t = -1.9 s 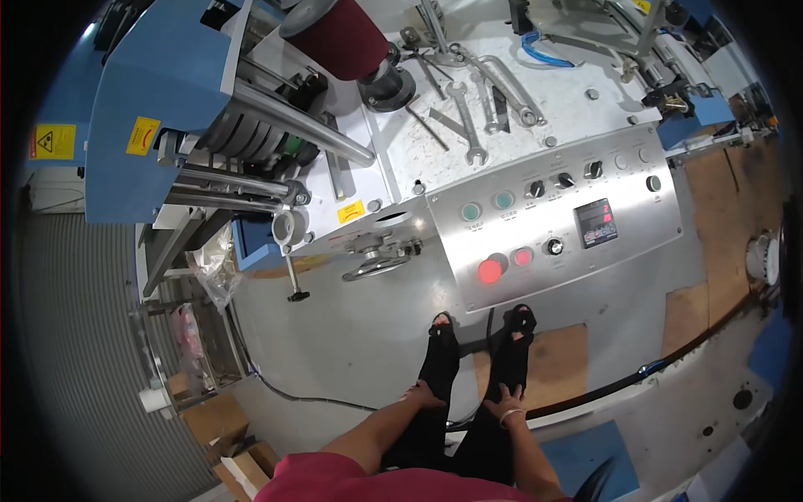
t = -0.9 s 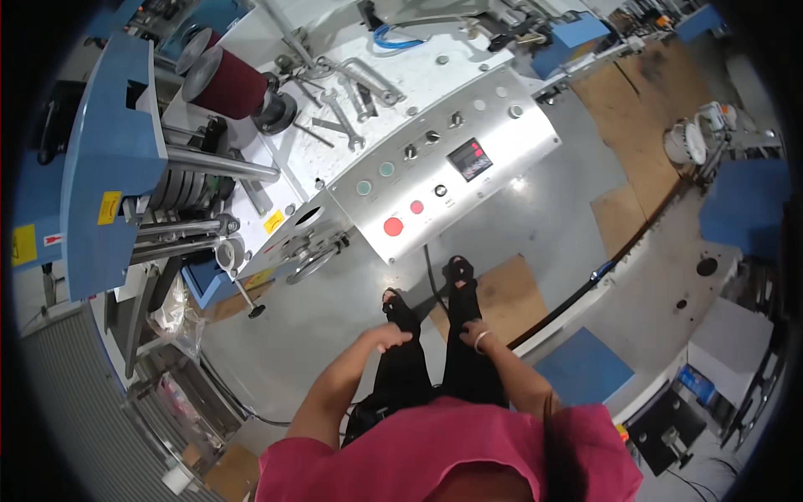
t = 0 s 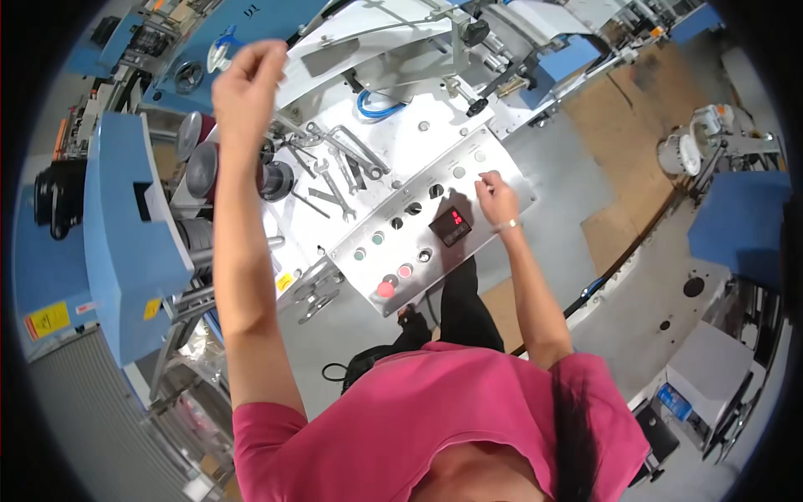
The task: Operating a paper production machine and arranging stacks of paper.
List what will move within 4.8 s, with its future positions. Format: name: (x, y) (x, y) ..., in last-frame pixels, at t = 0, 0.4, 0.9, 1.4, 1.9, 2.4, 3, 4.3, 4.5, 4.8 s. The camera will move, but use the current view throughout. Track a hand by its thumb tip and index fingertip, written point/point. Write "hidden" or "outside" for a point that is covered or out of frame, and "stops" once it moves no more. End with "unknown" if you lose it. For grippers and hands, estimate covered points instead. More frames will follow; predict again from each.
black adjustment knob: (477, 108) (477, 108) (475, 106) (478, 109) (477, 113) (474, 109) (487, 98) stops
left hand: (278, 58)/(281, 55) (281, 8)/(276, 11) (338, 24)/(352, 16) (358, 14)/(349, 22) (339, 12)/(322, 26) (466, 186)/(453, 184) (476, 335)/(473, 336) (468, 329)/(469, 330) stops
right hand: (477, 187)/(479, 180) (466, 131)/(492, 113) (461, 131)/(481, 115) (459, 134)/(476, 118) (459, 136)/(478, 121) (466, 118)/(484, 102) (480, 88)/(492, 91) (484, 82)/(492, 91) (492, 74)/(483, 95) (493, 79)/(478, 96)

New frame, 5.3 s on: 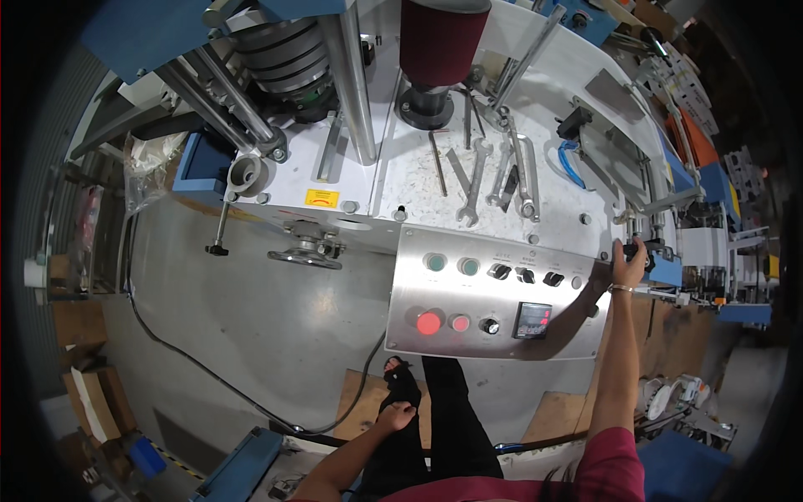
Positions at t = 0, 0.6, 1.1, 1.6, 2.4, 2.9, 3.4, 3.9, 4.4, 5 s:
left hand: (417, 412)/(410, 409) (416, 408)/(410, 407) (415, 408)/(409, 408) (415, 408)/(408, 408) (401, 405)/(395, 406) (402, 406)/(396, 408) (399, 405)/(393, 407) stops

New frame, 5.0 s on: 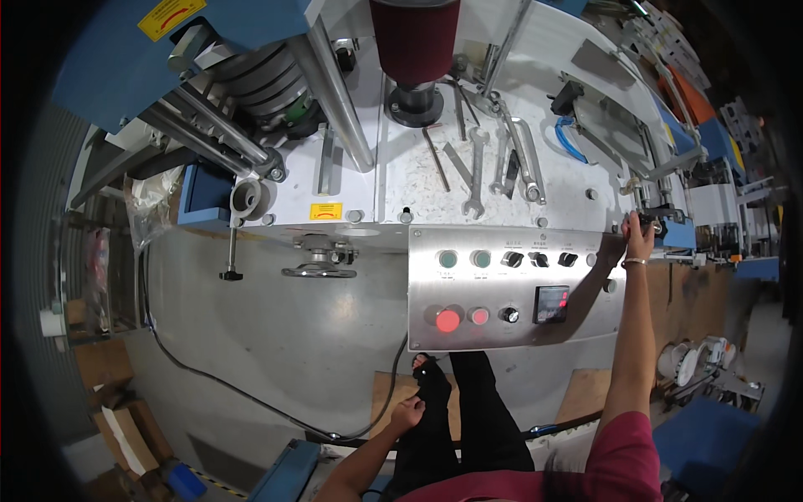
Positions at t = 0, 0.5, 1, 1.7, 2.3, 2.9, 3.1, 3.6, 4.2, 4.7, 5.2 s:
black adjustment knob: (641, 220) (644, 220) (635, 219) (646, 211) (658, 217) hidden hidden hidden (644, 220) stops
left hand: (424, 403)/(419, 404) (412, 401)/(409, 400) (398, 374)/(395, 372) (598, 5)/(586, 3) (571, 68)/(565, 65) (562, 84)/(565, 86) (576, 79)/(574, 77) (582, 61)/(578, 66) (554, 44)/(557, 39) (607, 244)/(610, 236) (366, 446)/(371, 444)
right hand: (633, 213)/(635, 218) (628, 213)/(647, 216) (645, 211)/(631, 213) (624, 223)/(618, 221) (610, 230)/(612, 229) (603, 242)/(610, 240) (596, 243)/(604, 238) (601, 237)/(608, 232) (596, 226)/(599, 227) (572, 288)/(575, 280) (412, 400)/(413, 382)

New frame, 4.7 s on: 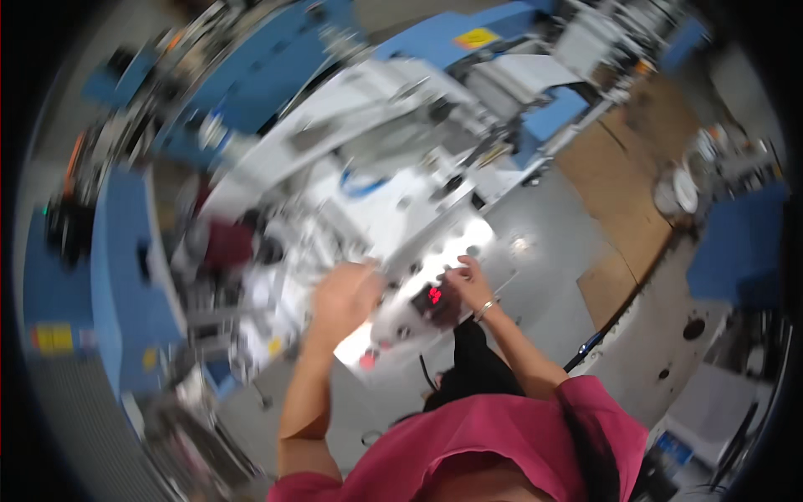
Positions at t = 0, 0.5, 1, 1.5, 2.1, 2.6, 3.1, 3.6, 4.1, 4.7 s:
left hand: (370, 286)/(369, 279) (400, 456)/(410, 452) (348, 472)/(365, 473) (288, 477)/(297, 480) (232, 436)/(231, 431) (216, 424)/(217, 417) (202, 424)/(202, 417) (211, 434)/(211, 428) (221, 442)/(222, 437) (223, 443)/(223, 437)
right hand: (448, 274)/(457, 259) (390, 415)/(389, 403) (335, 421)/(340, 414) (276, 441)/(280, 435) (189, 386)/(185, 379) (157, 329)/(163, 317) (160, 309)/(170, 301) (175, 297)/(184, 301) (167, 310)/(177, 313) (152, 337)/(161, 330)

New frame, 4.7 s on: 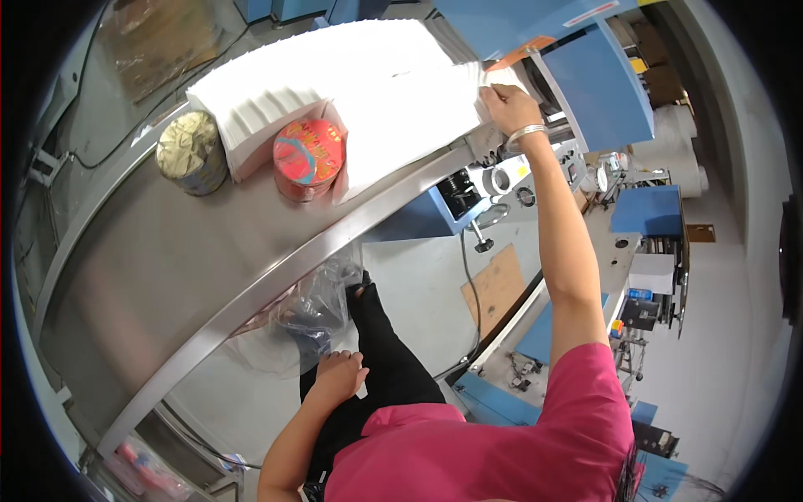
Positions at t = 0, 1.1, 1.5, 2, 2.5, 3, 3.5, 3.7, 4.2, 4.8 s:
gold-topped can: (192, 152) (192, 152) (192, 152) (192, 152) (192, 152) (192, 152) (192, 152) (196, 148) (195, 170) (205, 282)
left hand: (365, 372)/(355, 364) (247, 236)/(244, 225) (241, 217)/(241, 213) (258, 231)/(253, 227) (251, 234)/(246, 235) (247, 231)/(246, 237) (210, 205)/(206, 197) (202, 178)/(182, 132) (209, 198)/(197, 128) (213, 107)/(237, 126)
right hand: (485, 88)/(490, 91) (426, 270)/(425, 257) (425, 266)/(424, 248) (314, 228)/(308, 214) (301, 195)/(296, 178) (284, 190)/(277, 171) (246, 223)/(247, 205) (231, 219)/(221, 195) (242, 166)/(221, 142) (233, 201)/(208, 167)

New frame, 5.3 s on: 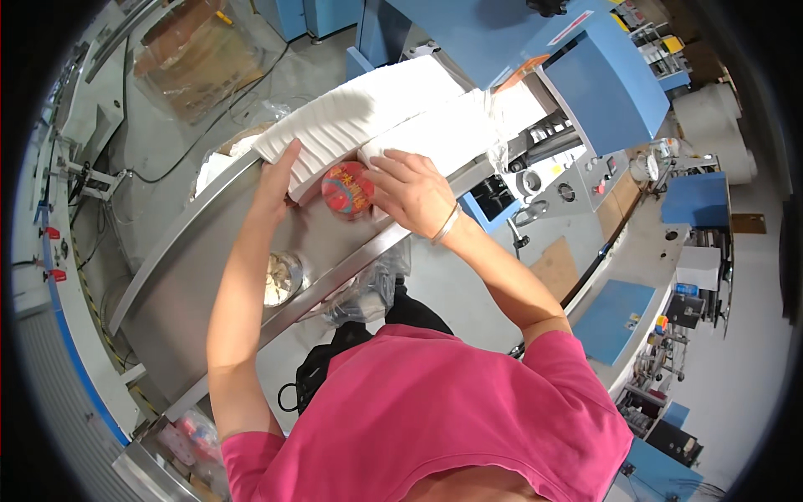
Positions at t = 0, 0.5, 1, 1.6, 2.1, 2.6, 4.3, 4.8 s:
long stack of white folded paper: (358, 120) (357, 120) (355, 119) (354, 120) (353, 127) (353, 129) (219, 219) (223, 224)
stack of white folded paper: (433, 142) (430, 144) (428, 150) (411, 159) stops
left hand: (298, 142)/(296, 144) (296, 144)/(296, 149) (298, 147)/(292, 144) (298, 147)/(293, 140) (298, 148)/(295, 142) (297, 149)/(290, 148) (179, 247)/(191, 241) (163, 258)/(176, 251)
right hand: (379, 198)/(372, 175) (387, 208)/(381, 180) (362, 232)/(350, 196) (373, 157)/(370, 140) (411, 82)/(410, 77) (425, 69)/(426, 70) (245, 170)/(272, 154) (262, 156)/(283, 156)

